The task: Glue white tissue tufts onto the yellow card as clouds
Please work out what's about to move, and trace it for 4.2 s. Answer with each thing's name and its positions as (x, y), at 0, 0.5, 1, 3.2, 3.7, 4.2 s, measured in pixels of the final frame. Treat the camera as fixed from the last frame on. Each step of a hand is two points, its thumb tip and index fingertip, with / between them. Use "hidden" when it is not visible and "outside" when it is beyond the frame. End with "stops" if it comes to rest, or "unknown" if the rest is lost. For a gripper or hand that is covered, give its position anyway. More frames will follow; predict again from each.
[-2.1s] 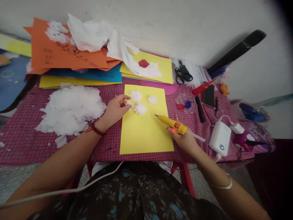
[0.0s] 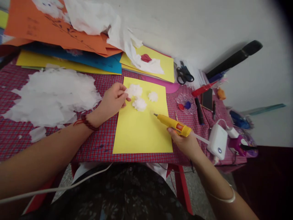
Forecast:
yellow hot glue gun: (175, 125) (174, 123) (174, 122) (225, 116) stops
small white tissue tuft: (129, 94) (130, 99) (131, 98) (130, 101) (131, 99) (143, 125)
thin wooden stick: (177, 117) (177, 117) (177, 117) (177, 117) (182, 125) hidden
left hand: (129, 95)/(127, 92) (129, 99)/(128, 99) (129, 97)/(128, 99) (130, 100)/(126, 99) (128, 103)/(127, 103) (141, 125)/(144, 126)
right hand: (167, 128)/(168, 128) (168, 126)/(168, 125) (168, 126)/(169, 127) (194, 120)/(193, 119) (180, 128)/(177, 121) unknown

